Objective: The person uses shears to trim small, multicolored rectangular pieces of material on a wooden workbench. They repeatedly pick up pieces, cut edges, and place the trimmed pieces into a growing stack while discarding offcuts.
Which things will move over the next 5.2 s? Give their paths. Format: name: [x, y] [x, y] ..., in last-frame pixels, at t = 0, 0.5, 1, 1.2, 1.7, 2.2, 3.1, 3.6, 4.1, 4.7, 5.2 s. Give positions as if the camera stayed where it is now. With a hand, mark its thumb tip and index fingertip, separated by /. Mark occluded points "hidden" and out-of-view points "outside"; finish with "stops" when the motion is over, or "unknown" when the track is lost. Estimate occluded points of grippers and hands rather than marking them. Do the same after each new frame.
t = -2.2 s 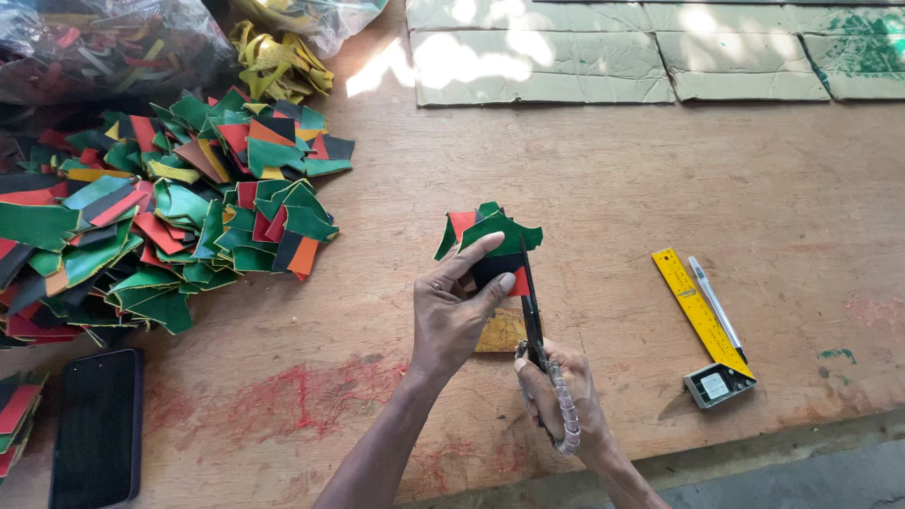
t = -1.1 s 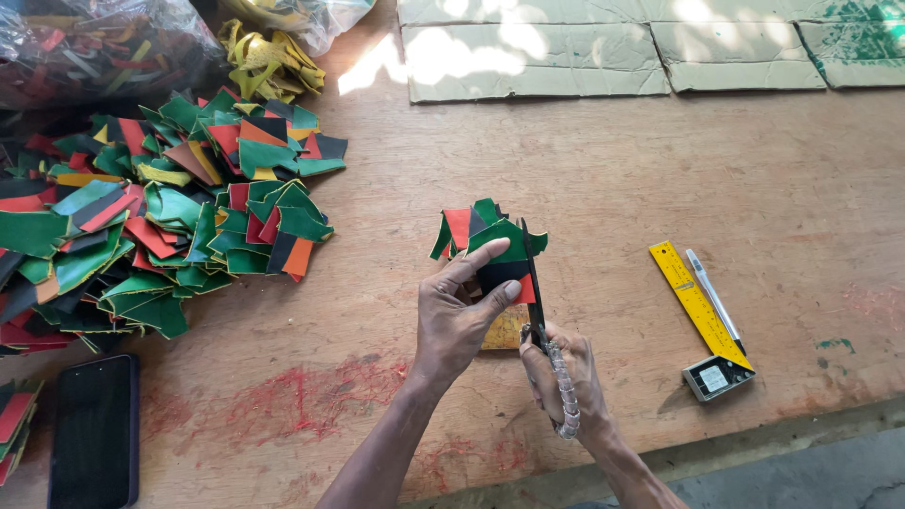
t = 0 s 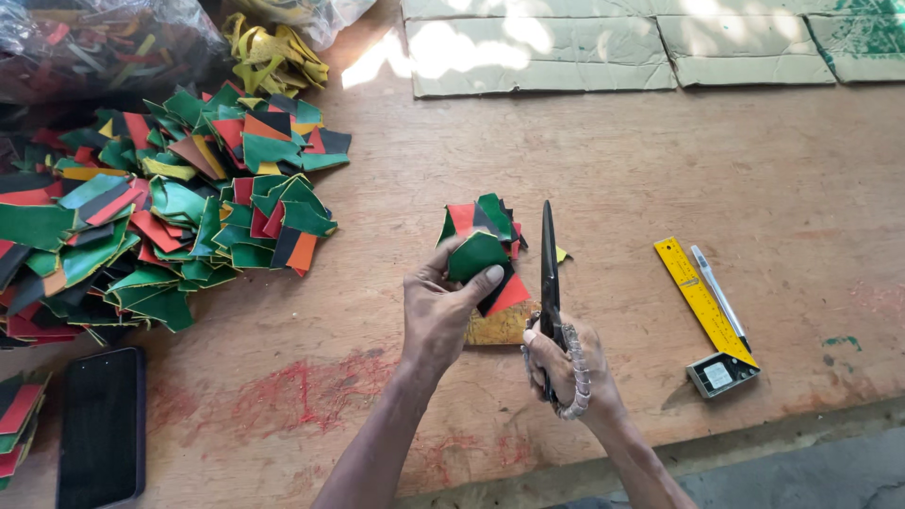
black shears with wrapped handle: [550, 304] [535, 322] [532, 322] stops
patchwork piece with pointed green end, black band and red triangle: [489, 271] [476, 245] [483, 235] [477, 239] stops
left hand: [499, 272]/[488, 239] [480, 262]/[481, 243] [486, 260]/[475, 220] [488, 261]/[473, 226] [490, 261]/[471, 223] [491, 262]/[471, 226] stops
right hand: [529, 333]/[534, 347] [521, 356]/[514, 358] [518, 356]/[515, 361] [512, 358]/[515, 359] [508, 353]/[515, 358] [512, 354]/[525, 375] [512, 355]/[519, 363] [514, 353]/[519, 366] [513, 359]/[514, 363] [517, 356]/[522, 370] [517, 353]/[526, 373]

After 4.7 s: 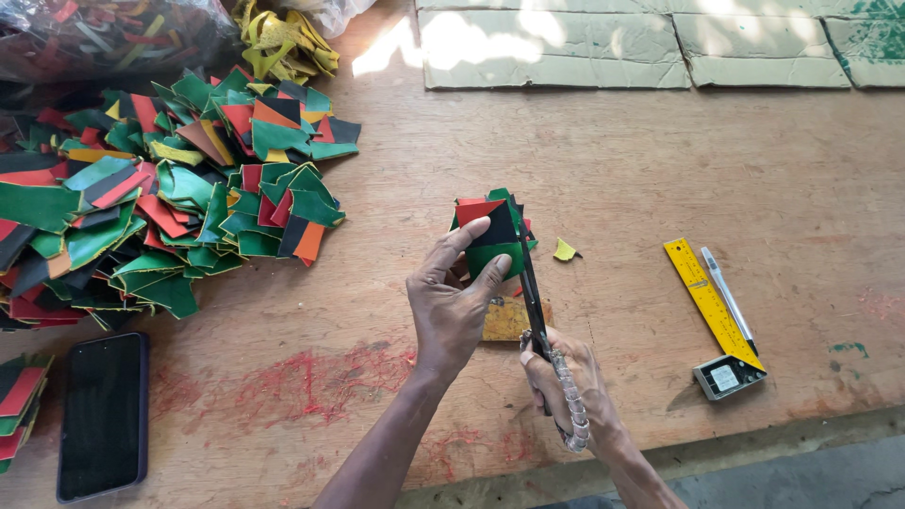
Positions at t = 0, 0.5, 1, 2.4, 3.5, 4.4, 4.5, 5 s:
black shears with wrapped handle: [536, 320] [536, 320] [536, 315] [571, 319] [593, 318] [539, 321] stops
patchwork piece with pointed green end, black band and red triangle: [489, 236] [490, 236] [495, 240] [383, 305] [370, 314] stops
patchwork piece with red end, black wedge and notched green end: hidden hidden hidden [495, 216] [506, 226] [492, 237] stops
left hand: [509, 262]/[489, 220] [508, 262]/[489, 219] [512, 266]/[494, 221] [383, 313]/[350, 264] [485, 224]/[486, 218] [509, 257]/[498, 221] stops
right hand: [525, 353]/[529, 367] [525, 351]/[533, 370] [521, 345]/[522, 353] [570, 350]/[586, 343] [580, 338]/[595, 345] [526, 363]/[527, 351] [521, 362]/[525, 352] [518, 356]/[523, 353]

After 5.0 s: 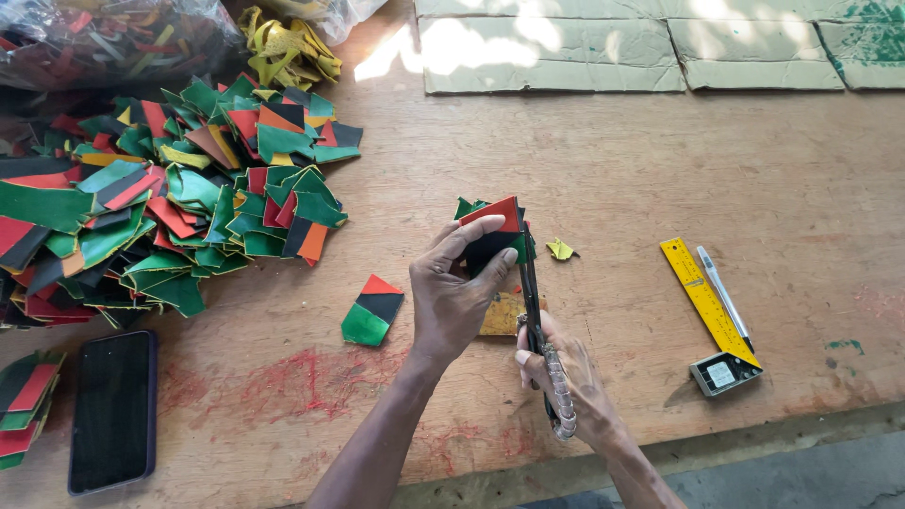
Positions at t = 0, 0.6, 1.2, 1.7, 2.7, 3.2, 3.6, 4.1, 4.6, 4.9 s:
black shears with wrapped handle: [533, 317] [535, 320] [537, 322] [537, 323] [539, 322] [540, 310] [544, 308] [549, 302] [549, 304] [559, 303]
patchwork piece with red end, black wedge and notched green end: [492, 236] [498, 240] [498, 240] [499, 243] [501, 242] [508, 245] [513, 248] [520, 252] [522, 256] [510, 254]
left hand: [513, 255]/[503, 218] [517, 260]/[507, 221] [518, 260]/[508, 221] [519, 262]/[511, 223] [522, 262]/[514, 222] [527, 269]/[517, 222] [531, 273]/[522, 224] [540, 277]/[532, 228] [539, 278]/[530, 228] [516, 255]/[504, 242]
right hand: [518, 351]/[523, 349] [517, 355]/[522, 355] [518, 356]/[524, 359] [519, 355]/[523, 362] [523, 353]/[522, 361] [519, 343]/[523, 350] [524, 341]/[525, 348] [526, 335]/[530, 339] [529, 329]/[529, 344] [533, 329]/[536, 344]

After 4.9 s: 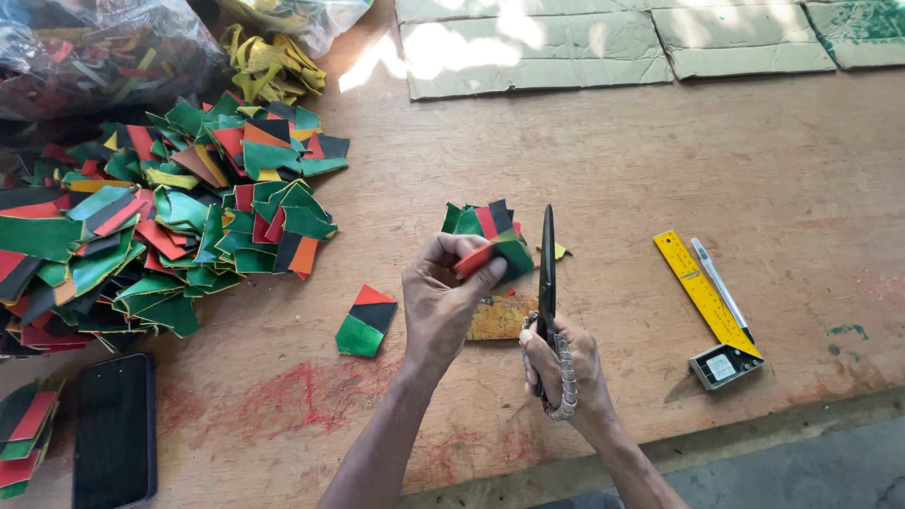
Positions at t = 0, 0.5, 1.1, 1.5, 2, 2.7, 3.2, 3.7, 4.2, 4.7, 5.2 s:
black shears with wrapped handle: [547, 305] [545, 316] [531, 332] [534, 328] [533, 327] [533, 332] [533, 331] [536, 319] [537, 318] [548, 306] [590, 278]
patchwork piece with red end, black wedge and notched green end: [495, 259] [493, 257] [486, 253] [488, 254] [487, 254] [489, 256] [489, 256] [498, 264] [502, 266] [518, 274] [486, 291]
left hand: [501, 259]/[489, 248] [489, 257]/[459, 246] [501, 272]/[492, 240] [509, 272]/[498, 236] [505, 271]/[496, 234] [507, 272]/[498, 236] [508, 274]/[498, 236] [514, 283]/[506, 240] [519, 284]/[511, 242] [535, 293]/[529, 252] [481, 302]/[477, 251]
right hand: [523, 333]/[527, 348] [524, 352]/[523, 352] [518, 369]/[516, 369] [518, 363]/[520, 360] [517, 358]/[522, 364] [520, 360]/[523, 370] [518, 359]/[527, 377] [515, 349]/[523, 356] [521, 343]/[524, 361] [528, 325]/[534, 346] [580, 320]/[609, 310]

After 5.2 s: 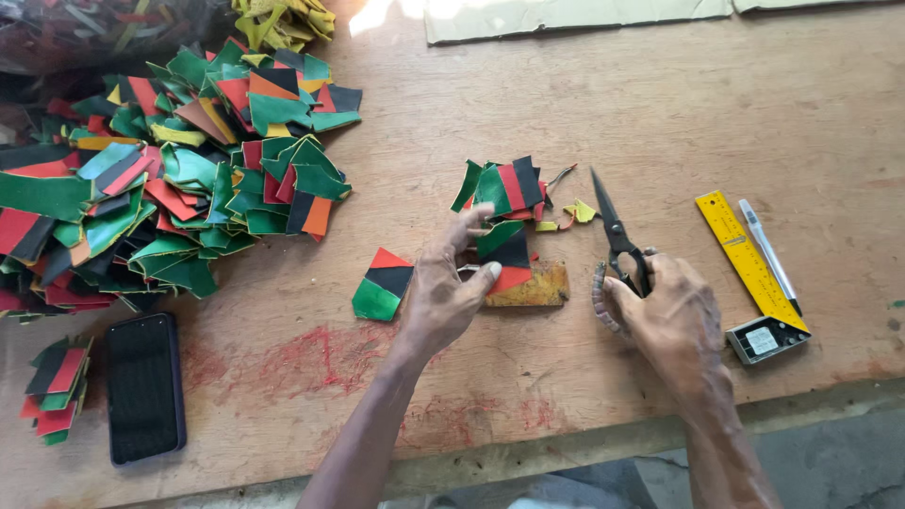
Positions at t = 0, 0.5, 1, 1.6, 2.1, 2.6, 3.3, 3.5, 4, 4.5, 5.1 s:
patchwork piece with pointed green end, black band and red triangle: [383, 284] [383, 284] [383, 284] [383, 284] [376, 283] [468, 296] [477, 300] [473, 300] [425, 315] [459, 303] hidden
patchwork piece with red end, black wedge and notched green end: [503, 256] [501, 285] [500, 290] [503, 290] [501, 293] [521, 293] [533, 291] [533, 290] [512, 296] [506, 290] [381, 288]
left hand: [499, 268]/[495, 213] [476, 285]/[477, 252] [463, 284]/[467, 270] [466, 294]/[462, 270] [401, 324]/[356, 272] [488, 337]/[422, 264] [489, 341]/[477, 242] [480, 329]/[469, 250] [422, 275]/[428, 261] [442, 283]/[451, 263] [374, 282]/[374, 247]
right hand: [606, 287]/[639, 278] [514, 332]/[523, 244] [510, 329]/[514, 262] [509, 341]/[519, 254] [514, 341]/[512, 262] [528, 337]/[532, 265] [531, 343]/[536, 261] [528, 338]/[532, 265] [513, 344]/[507, 275] [500, 348]/[509, 263] [496, 340]/[501, 264]

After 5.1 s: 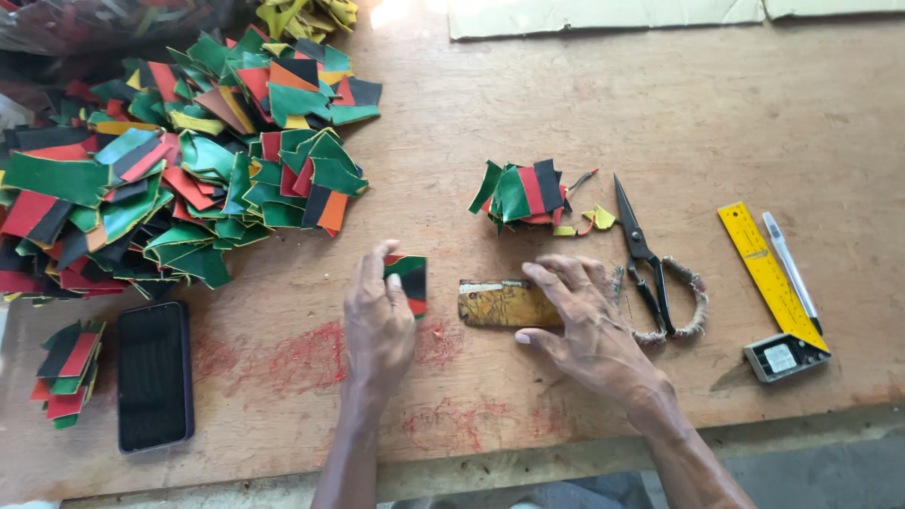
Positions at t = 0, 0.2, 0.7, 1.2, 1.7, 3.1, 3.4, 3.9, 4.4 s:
black shears with wrapped handle: [642, 254] [642, 254] [647, 257] [654, 271] [682, 264] [596, 307] [573, 307] [569, 287] [570, 286]
patchwork piece with green, crimson and black stripes: [529, 191] [529, 191] [536, 202] [533, 235] [522, 224] [513, 209] [521, 201] stops
small stack of multicolored patchwork pieces: [520, 202] [520, 202] [538, 217] [533, 245] stops
left hand: [395, 275]/[397, 239] [409, 267]/[392, 216] [550, 212]/[544, 177] [527, 267]/[534, 217] [516, 228]/[517, 195] [523, 226]/[517, 183] [539, 217]/[528, 172] [545, 209]/[528, 162] [543, 209]/[527, 160]
right hand: [517, 340]/[526, 263] [513, 341]/[513, 273] [629, 298]/[652, 259] [652, 326]/[673, 306] [654, 313]/[652, 311] [573, 341]/[566, 337] [552, 341]/[555, 334] [545, 322]/[559, 329] [542, 323]/[559, 329]

